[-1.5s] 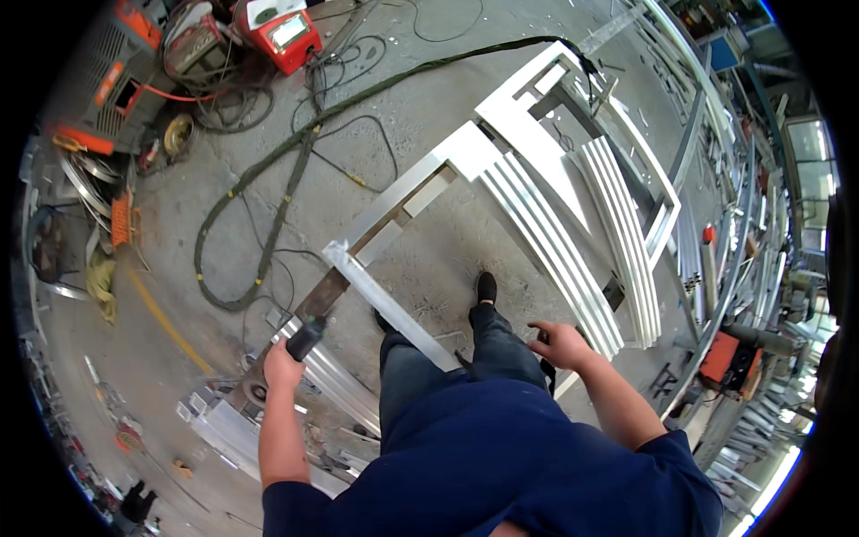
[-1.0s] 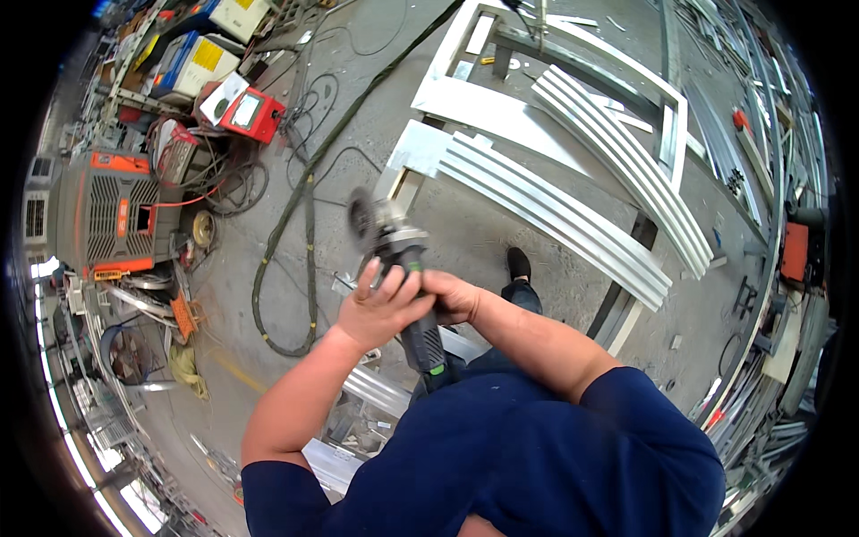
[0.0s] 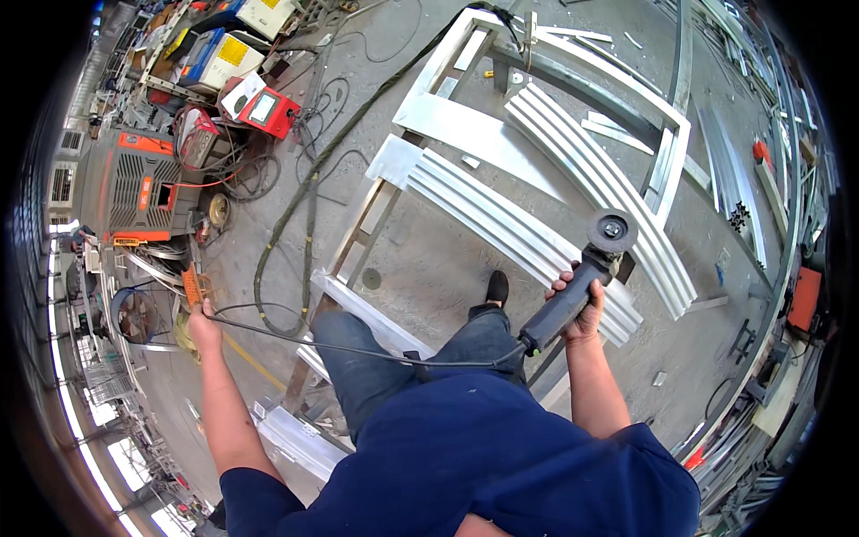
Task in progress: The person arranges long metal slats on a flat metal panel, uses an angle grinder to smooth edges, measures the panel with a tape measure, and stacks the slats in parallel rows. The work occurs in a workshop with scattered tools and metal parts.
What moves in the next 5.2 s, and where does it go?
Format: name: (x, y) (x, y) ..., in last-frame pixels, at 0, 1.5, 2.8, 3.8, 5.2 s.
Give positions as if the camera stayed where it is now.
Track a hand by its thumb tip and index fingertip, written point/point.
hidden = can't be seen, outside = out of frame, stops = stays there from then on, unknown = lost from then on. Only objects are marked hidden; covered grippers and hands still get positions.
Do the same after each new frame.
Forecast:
black corded angle grinder: (577, 287) (619, 392) (602, 423) (639, 395) (631, 371)
ribbed silver metal slat: (526, 232) (526, 232) (537, 261) (545, 256) (546, 257)
left hand: (204, 299)/(205, 310) (586, 395)/(581, 377) (557, 285)/(567, 261) (577, 288)/(580, 272) (576, 285)/(581, 271)
right hand: (596, 281)/(576, 263) (633, 395)/(627, 383) (618, 425)/(611, 419) (638, 387)/(639, 390) (631, 365)/(631, 369)

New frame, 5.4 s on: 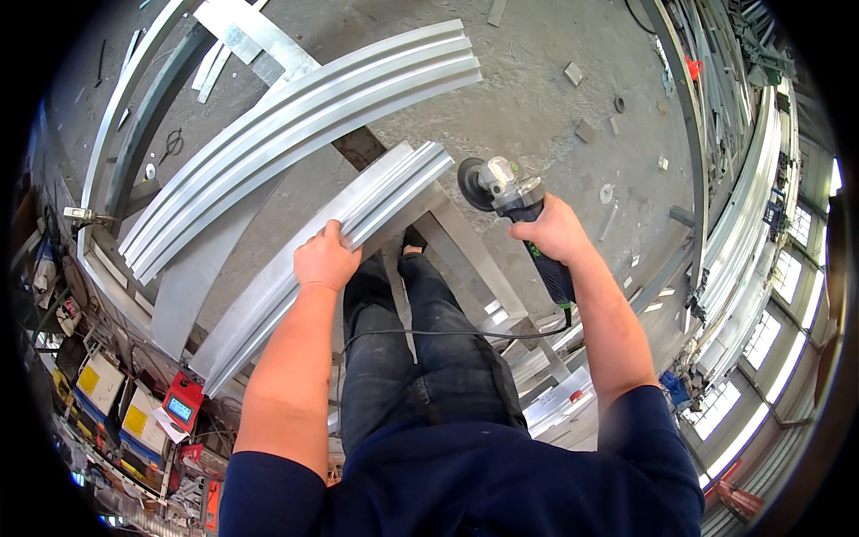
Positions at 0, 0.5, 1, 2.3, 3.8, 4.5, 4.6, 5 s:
black corded angle grinder: (529, 226) (529, 222) (521, 217) (520, 203) stops
right hand: (516, 228)/(528, 214) (515, 226)/(527, 211) (512, 227)/(525, 209) (507, 207)/(520, 189) (504, 212)/(516, 192) (510, 209)/(522, 194) (509, 208)/(522, 192) (510, 215)/(524, 202)

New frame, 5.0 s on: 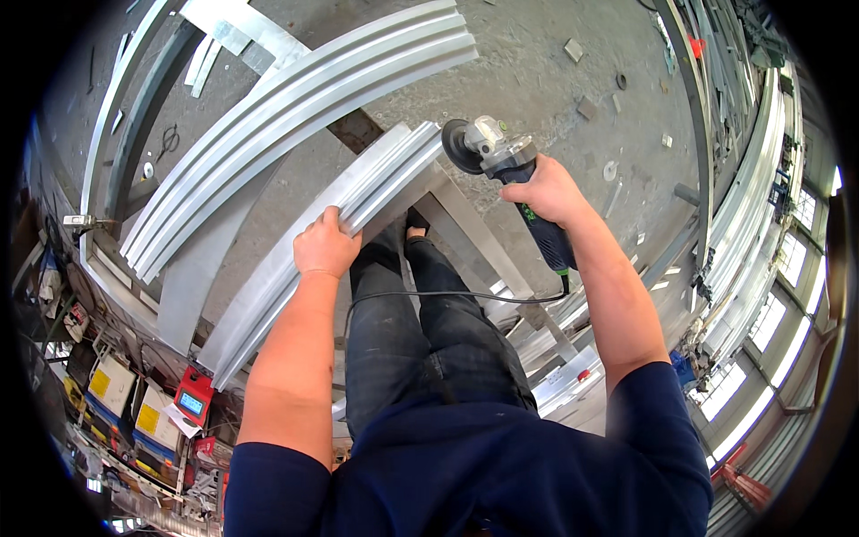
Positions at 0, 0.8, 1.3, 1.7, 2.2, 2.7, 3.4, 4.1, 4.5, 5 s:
black corded angle grinder: (522, 185) (523, 190) (542, 196) (527, 222) (561, 265) (584, 264) (623, 271) (590, 248) (556, 217) (544, 203)
ribbed silver metal slat: (318, 239) (318, 241) (316, 237) (308, 236) (304, 198) (139, 359) (325, 238) (334, 248) (342, 241) (344, 243)
left hand: (355, 231)/(334, 219) (353, 230)/(333, 219) (350, 228)/(329, 215) (348, 223)/(324, 208) (274, 301)/(257, 278) (102, 465)/(93, 439) (260, 289)/(275, 280) (275, 277)/(239, 306) (382, 227)/(364, 204) (383, 230)/(366, 211)
right hand: (511, 194)/(525, 180) (511, 198)/(526, 181) (529, 201)/(540, 186) (515, 220)/(523, 211) (554, 258)/(556, 249) (585, 250)/(582, 248) (617, 256)/(617, 253) (577, 240)/(582, 229) (545, 217)/(552, 208) (535, 205)/(543, 195)

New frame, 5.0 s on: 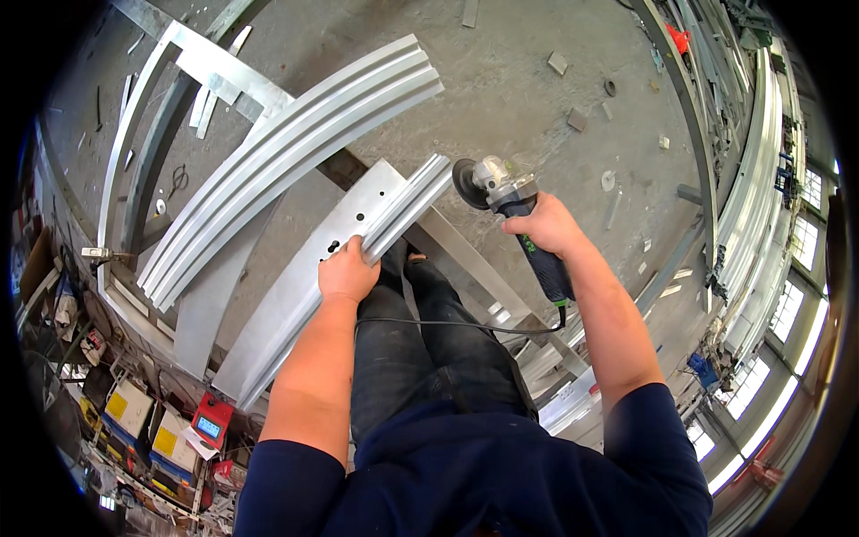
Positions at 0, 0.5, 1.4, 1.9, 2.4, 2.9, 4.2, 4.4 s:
black corded angle grinder: (521, 223) (523, 219) (524, 216) (528, 214) (531, 213) (521, 205) stops
right hand: (510, 226)/(520, 215) (516, 228)/(531, 216) (518, 223)/(533, 208) (519, 220)/(533, 205) (520, 220)/(533, 207) (510, 212)/(522, 198) stops

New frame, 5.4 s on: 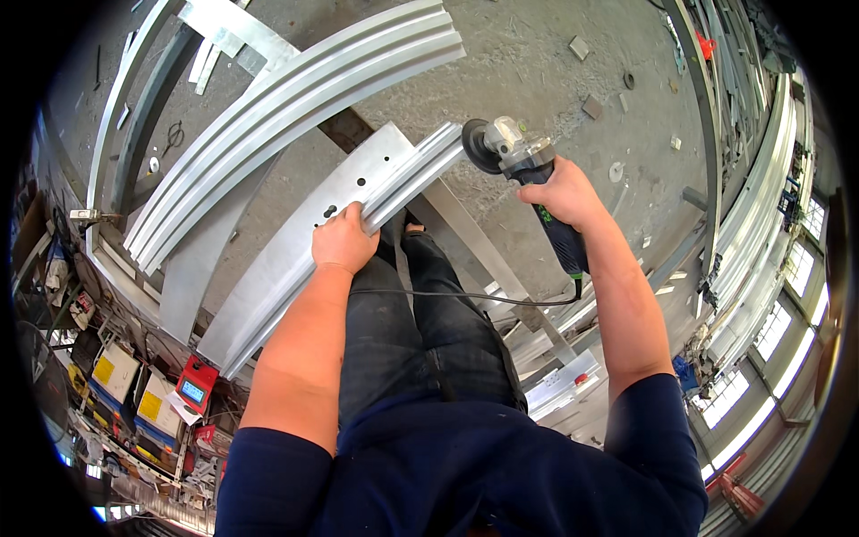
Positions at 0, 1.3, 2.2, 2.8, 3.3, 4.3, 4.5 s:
black corded angle grinder: (537, 185) (538, 178) (553, 209) (536, 260) (527, 275) (330, 358) (314, 371)
ribbed silver metal slat: (337, 238) (326, 234) (328, 237) (315, 225) (326, 222) (349, 246) (349, 246)
left hand: (373, 230)/(356, 209) (369, 227)/(350, 206) (369, 228)/(350, 207) (364, 221)/(342, 203) (381, 219)/(351, 194) (363, 393)/(341, 367) (366, 401)/(325, 388)
right hand: (525, 192)/(538, 175) (528, 187)/(546, 176) (540, 209)/(553, 198) (532, 244)/(529, 242) (534, 256)/(514, 264) (320, 312)/(331, 309) (293, 326)/(307, 320)

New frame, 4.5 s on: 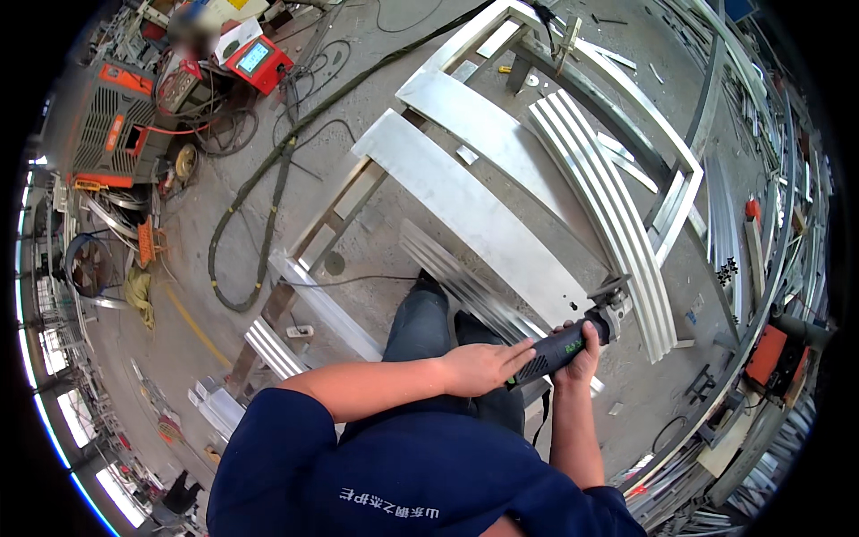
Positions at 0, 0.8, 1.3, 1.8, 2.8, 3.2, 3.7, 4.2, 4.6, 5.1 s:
black corded angle grinder: (564, 344) (582, 329) (591, 285) (372, 266) (288, 285) stops
ribbed silver metal slat: (491, 305) (491, 305) (491, 305) (491, 305) (491, 305) (492, 296) (489, 312) (460, 323) (456, 299) (432, 296)
left hand: (505, 382)/(531, 349) (520, 384)/(521, 356) (246, 418)/(244, 392) (382, 315)/(388, 301) (312, 296)/(296, 305) (317, 298)/(287, 287) (370, 311)/(355, 295) (429, 289)/(430, 285) (425, 291)/(437, 277) (421, 307)/(434, 284)
right hand: (590, 322)/(574, 324) (615, 296)/(594, 299) (617, 255)/(595, 260) (371, 267)/(382, 266) (508, 332)/(525, 329) (519, 335)/(525, 317) (507, 326)/(510, 315) (537, 402)/(540, 376) (534, 394)/(543, 376) (515, 381)/(528, 364)

